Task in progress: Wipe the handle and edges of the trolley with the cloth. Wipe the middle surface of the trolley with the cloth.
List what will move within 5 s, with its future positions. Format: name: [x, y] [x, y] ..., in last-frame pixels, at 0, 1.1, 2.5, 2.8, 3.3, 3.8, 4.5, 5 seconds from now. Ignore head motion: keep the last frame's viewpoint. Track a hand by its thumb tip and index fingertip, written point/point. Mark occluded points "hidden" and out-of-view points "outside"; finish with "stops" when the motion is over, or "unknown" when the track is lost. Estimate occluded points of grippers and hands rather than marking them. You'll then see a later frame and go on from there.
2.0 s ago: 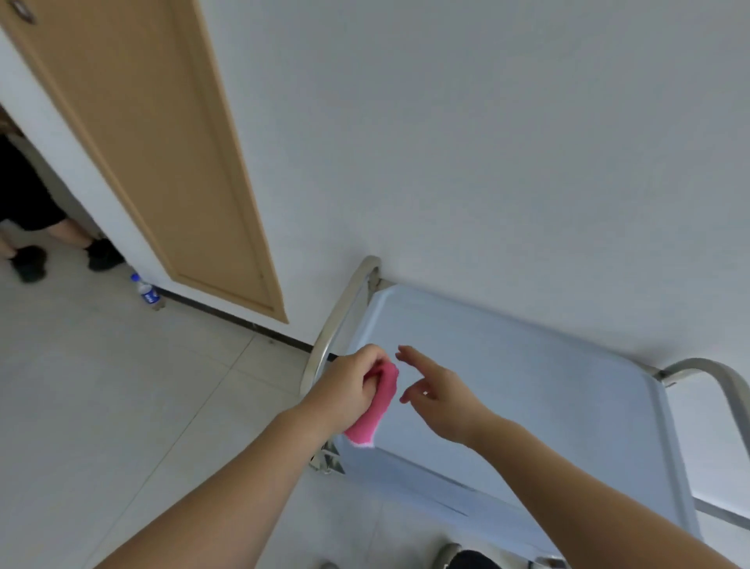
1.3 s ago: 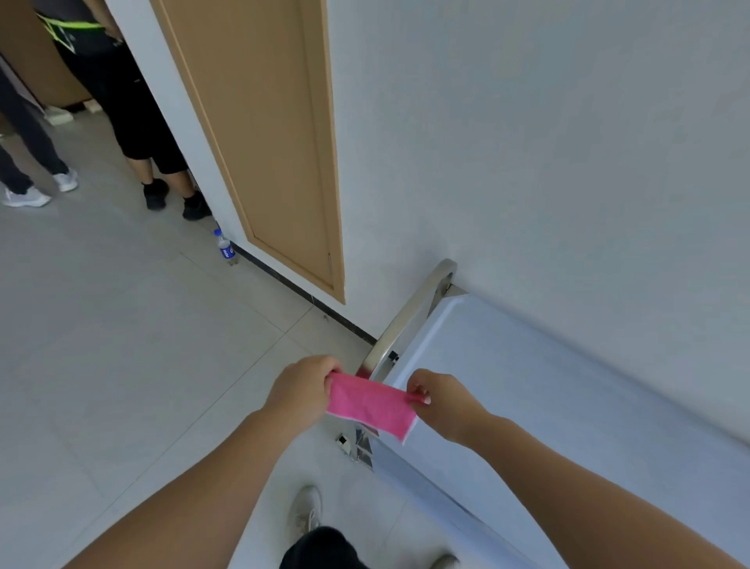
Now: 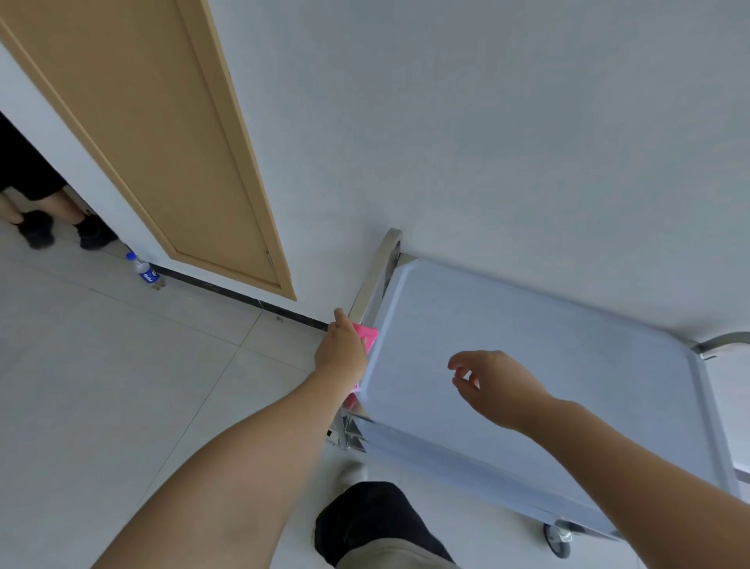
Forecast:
pink cloth: [364, 343] [379, 279] [398, 238] [394, 264] [497, 421] outside outside outside
left hand: [362, 337]/[339, 308] [377, 301]/[372, 259] [395, 252]/[389, 221] [381, 263]/[375, 255] [486, 410]/[498, 385] [497, 490]/[529, 424] outside [530, 546]/[533, 547]
right hand: [456, 374]/[447, 367] [435, 293]/[428, 288] [460, 261]/[455, 257] [473, 309]/[466, 302] [512, 418]/[507, 393] outside/[609, 548] outside outside

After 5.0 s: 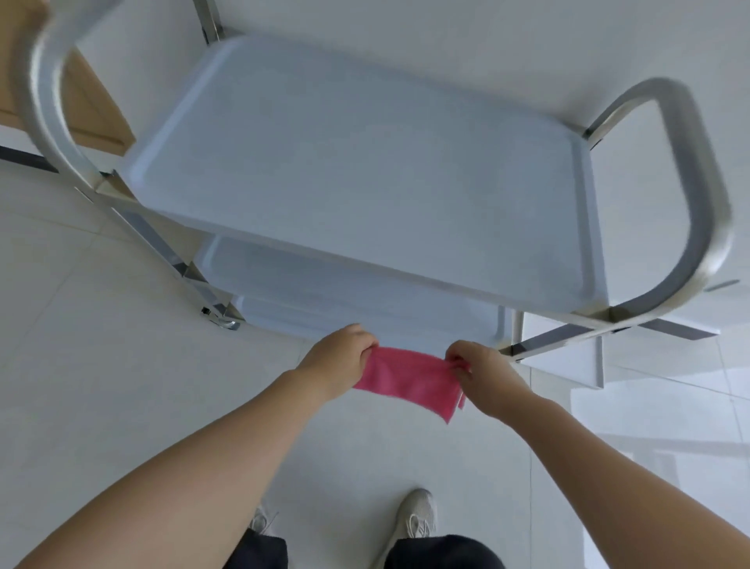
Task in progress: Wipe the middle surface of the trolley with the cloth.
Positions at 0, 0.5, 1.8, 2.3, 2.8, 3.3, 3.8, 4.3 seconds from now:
pink cloth: [410, 380] [439, 326] [450, 287] [485, 237] [444, 254] [396, 298] [463, 230] [478, 214]
left hand: [370, 345]/[377, 348] [427, 290]/[428, 281] [380, 304]/[386, 296] [357, 298]/[359, 293] [350, 299]/[348, 300] [352, 303]/[347, 304] [352, 303]/[349, 304] [336, 298]/[334, 299]
right hand: [464, 368]/[448, 366] [485, 321]/[476, 302] [455, 302]/[452, 281] [485, 242]/[490, 228] [445, 264]/[446, 246] [402, 307]/[390, 288] [455, 230]/[459, 218] [475, 210]/[481, 206]

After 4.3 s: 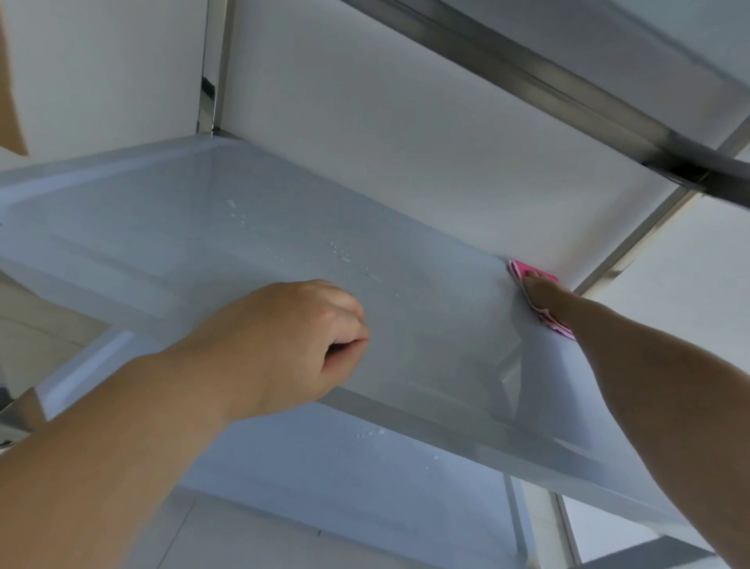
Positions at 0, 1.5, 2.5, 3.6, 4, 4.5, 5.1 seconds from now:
pink cloth: [533, 286] [384, 286] [383, 240] [238, 256] [332, 213] [328, 198] [162, 243]
left hand: [363, 337]/[344, 351] [235, 275]/[227, 291] [186, 260]/[177, 292] [61, 232]/[81, 266] [51, 276]/[111, 240] [74, 279]/[114, 236] [64, 280]/[56, 199]
right hand: [533, 277]/[533, 279] [390, 294]/[377, 258] [377, 237]/[375, 219] [248, 272]/[219, 233] [321, 206]/[321, 189] [313, 187]/[310, 181] [148, 245]/[127, 200]

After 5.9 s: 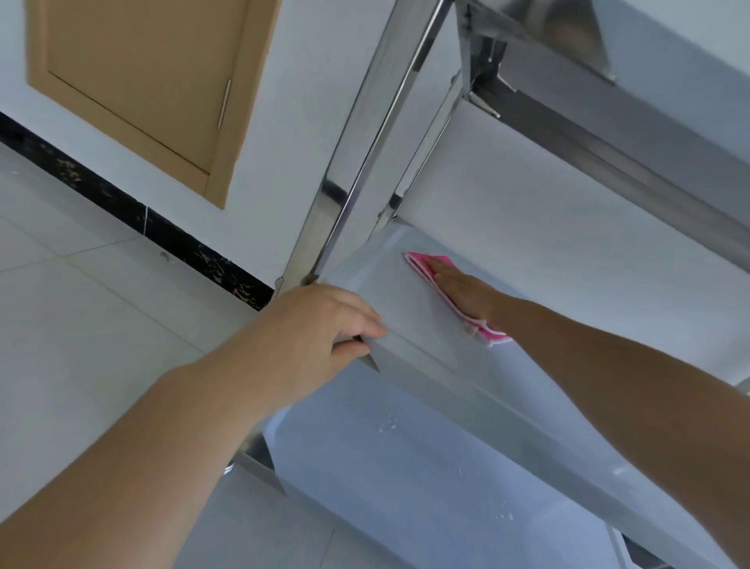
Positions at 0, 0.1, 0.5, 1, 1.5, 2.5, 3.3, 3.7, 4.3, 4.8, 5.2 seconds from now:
pink cloth: [441, 282] [442, 274] [436, 256] [404, 235] [384, 255] [368, 328] [394, 379] [402, 422] [289, 299] [280, 281] [361, 57]
left hand: [373, 343]/[393, 326] [373, 340]/[395, 323] [377, 341]/[399, 324] [374, 343]/[395, 324] [326, 351]/[344, 345] [288, 398]/[308, 396] [362, 386]/[356, 364] [366, 342]/[356, 314] [171, 327]/[192, 305] [179, 318]/[210, 311] [194, 322]/[226, 326]
right hand: [438, 274]/[430, 258] [438, 262]/[432, 250] [419, 236]/[413, 240] [384, 213]/[377, 231] [375, 249]/[360, 232] [360, 337]/[326, 281] [375, 364]/[353, 317] [425, 424]/[395, 362] [323, 313]/[328, 294] [300, 316]/[282, 254] [407, 102]/[383, 23]

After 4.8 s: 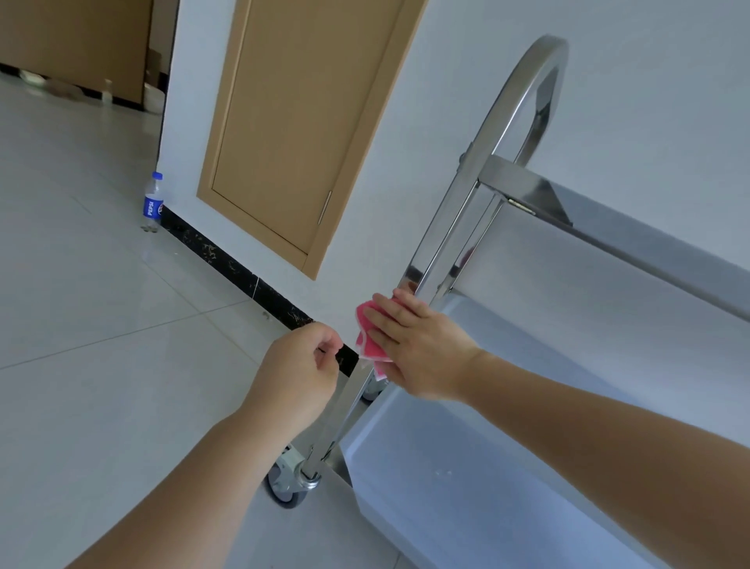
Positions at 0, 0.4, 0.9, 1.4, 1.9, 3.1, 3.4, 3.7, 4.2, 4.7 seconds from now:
pink cloth: [375, 333] [431, 211] [426, 256] [389, 320] [388, 330] [593, 490] [661, 541] outside outside outside
left hand: [326, 350]/[344, 347] [333, 353]/[352, 356] [341, 366]/[359, 374] [349, 381]/[364, 390] [336, 387]/[351, 397] [544, 539]/[541, 551] outside outside outside outside
right hand: [387, 356]/[377, 316] [457, 234]/[444, 194] [419, 297]/[402, 259] [389, 360]/[372, 331] [381, 371]/[369, 333] [604, 538]/[559, 484] outside/[626, 548] outside outside outside

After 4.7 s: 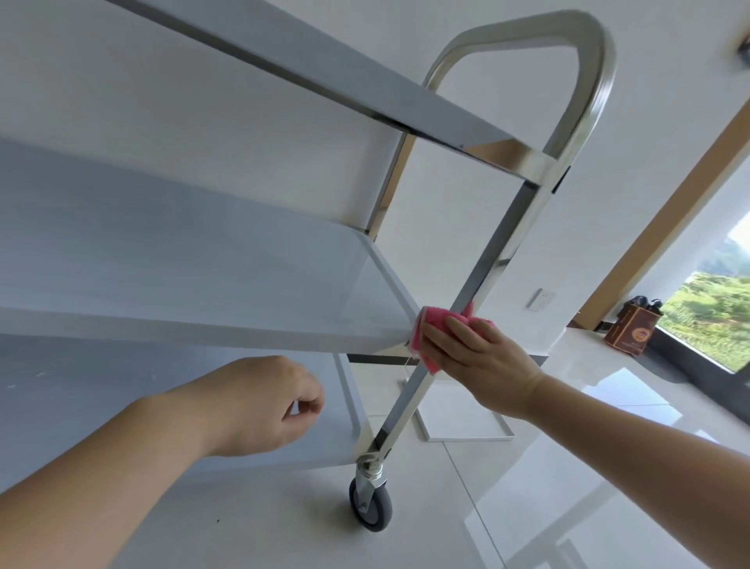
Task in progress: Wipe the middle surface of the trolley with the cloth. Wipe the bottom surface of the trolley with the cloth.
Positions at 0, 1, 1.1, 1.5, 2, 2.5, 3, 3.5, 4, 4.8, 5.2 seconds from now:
pink cloth: [442, 332] [518, 218] [503, 241] [457, 314] [321, 361] [253, 419] [232, 469] [297, 443] [287, 439] [298, 415] [312, 358]
left hand: [316, 410]/[313, 415] [333, 395]/[330, 404] [332, 397]/[329, 405] [320, 396]/[323, 404] [316, 333]/[325, 326] [229, 415]/[237, 394] [194, 447]/[196, 419] [226, 428]/[241, 419] [199, 454]/[212, 441] [175, 454]/[182, 449] [177, 463]/[181, 451]
right hand: [453, 355]/[423, 332] [519, 238]/[502, 220] [505, 261]/[487, 242] [454, 335]/[439, 316] [334, 374]/[307, 361] [311, 403]/[290, 380] [271, 437]/[291, 455] [340, 418]/[337, 433] [295, 471]/[264, 451] [296, 420]/[284, 395] [300, 354]/[297, 338]

